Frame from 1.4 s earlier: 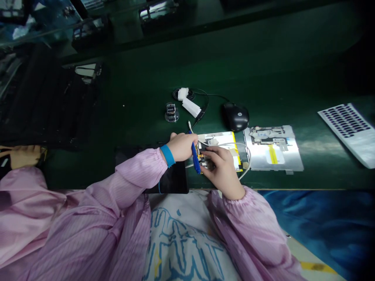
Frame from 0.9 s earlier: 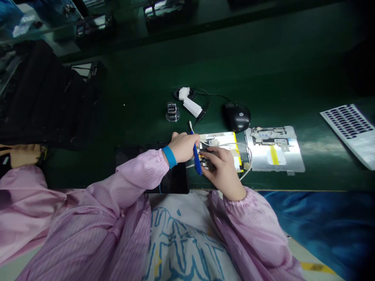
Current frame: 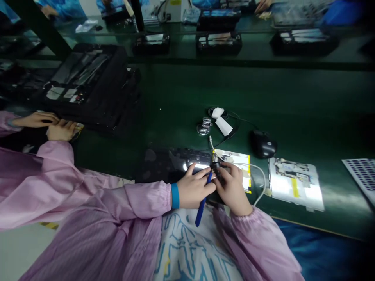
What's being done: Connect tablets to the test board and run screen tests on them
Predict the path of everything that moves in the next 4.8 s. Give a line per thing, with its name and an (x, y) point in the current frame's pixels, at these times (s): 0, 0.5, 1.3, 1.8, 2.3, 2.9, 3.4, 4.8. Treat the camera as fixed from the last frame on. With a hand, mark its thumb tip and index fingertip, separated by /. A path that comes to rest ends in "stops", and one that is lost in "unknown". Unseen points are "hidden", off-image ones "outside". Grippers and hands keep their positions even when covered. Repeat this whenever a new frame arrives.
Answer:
blue pen: (203, 201) (175, 180) (189, 173) (195, 169) (195, 171) (194, 171) (194, 171) (127, 147)
black tablet: (174, 169) (154, 151) (165, 152) (165, 152) (165, 152) (165, 152) (165, 152) (159, 162)
test board with yellow edges: (233, 172) (209, 164) (215, 166) stops
left hand: (207, 199)/(211, 190) (179, 186)/(184, 171) (194, 163)/(190, 165) (198, 159)/(195, 163) (197, 161)/(196, 164) (197, 160)/(196, 163) (197, 160)/(195, 164) (131, 143)/(125, 142)
right hand: (214, 175)/(213, 169) (202, 165)/(204, 159) (197, 177)/(203, 164) (199, 177)/(204, 164) (198, 177)/(202, 164) (200, 176)/(203, 163) (199, 177)/(203, 163) (200, 164)/(208, 154)

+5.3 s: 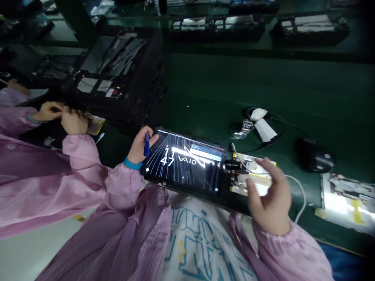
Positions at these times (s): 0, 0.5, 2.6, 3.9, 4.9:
blue pen: (147, 144) (145, 149) (140, 150) (140, 150) outside
clear screen film with red tab: (185, 162) (186, 163) hidden (280, 113) (239, 147)
left hand: (158, 136)/(150, 139) (159, 138)/(152, 142) (154, 137)/(150, 142) (140, 139)/(140, 149) (161, 150)/(157, 130)
right hand: (246, 181)/(257, 161) (192, 187)/(194, 168) unknown

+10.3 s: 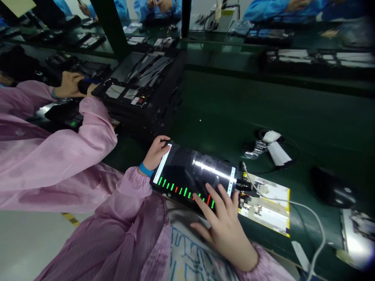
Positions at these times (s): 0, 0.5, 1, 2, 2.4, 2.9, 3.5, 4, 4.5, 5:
white USB cable: (305, 207) (305, 207) (327, 211) (359, 232) (343, 226) (340, 227) (313, 213) (316, 215) (304, 237) (292, 259)
left hand: (173, 147)/(169, 140) (169, 141)/(168, 136) (167, 139)/(166, 132) (166, 135)/(165, 130) (169, 136)/(164, 131) (165, 136)/(163, 131) (165, 138)/(165, 135) (166, 137)/(165, 134) (164, 136)/(163, 132) (165, 136)/(163, 132)
right hand: (193, 217)/(193, 197) (279, 198)/(284, 182) (254, 180)/(254, 176) (267, 194)/(254, 201) (258, 192)/(252, 203) (261, 193)/(252, 196) (256, 204)/(248, 196) (251, 204)/(245, 196) (259, 170)/(258, 160) (226, 163)/(227, 164)

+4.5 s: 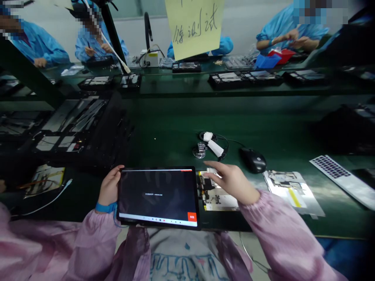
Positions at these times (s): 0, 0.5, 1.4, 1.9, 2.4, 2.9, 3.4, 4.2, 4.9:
white USB cable: (246, 215) (248, 239) (244, 186) (244, 186) (243, 186) (251, 181) (244, 182) (238, 185) (244, 181)
right hand: (202, 174)/(201, 165) (184, 174)/(185, 175) (207, 201)/(206, 200) (209, 202)/(206, 201) (210, 203)/(207, 205) (208, 194)/(200, 196) (204, 200)/(200, 196) (223, 179)/(226, 179) (158, 235)/(147, 216)

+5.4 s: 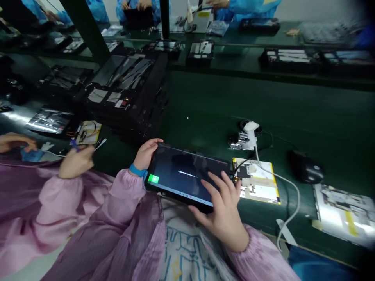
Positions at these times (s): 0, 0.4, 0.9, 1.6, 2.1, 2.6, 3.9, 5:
blue pen: (75, 144) (75, 144) (75, 144) (142, 154) (149, 155) (128, 159) (146, 148) (145, 147)
left hand: (160, 144)/(163, 141) (161, 145)/(163, 141) (163, 146)/(165, 141) (142, 157)/(142, 154) (150, 156)/(148, 142) (137, 149)/(146, 148) (160, 144)/(152, 143) (159, 143)/(151, 142)
right hand: (191, 204)/(198, 183) (198, 206)/(194, 192) unknown

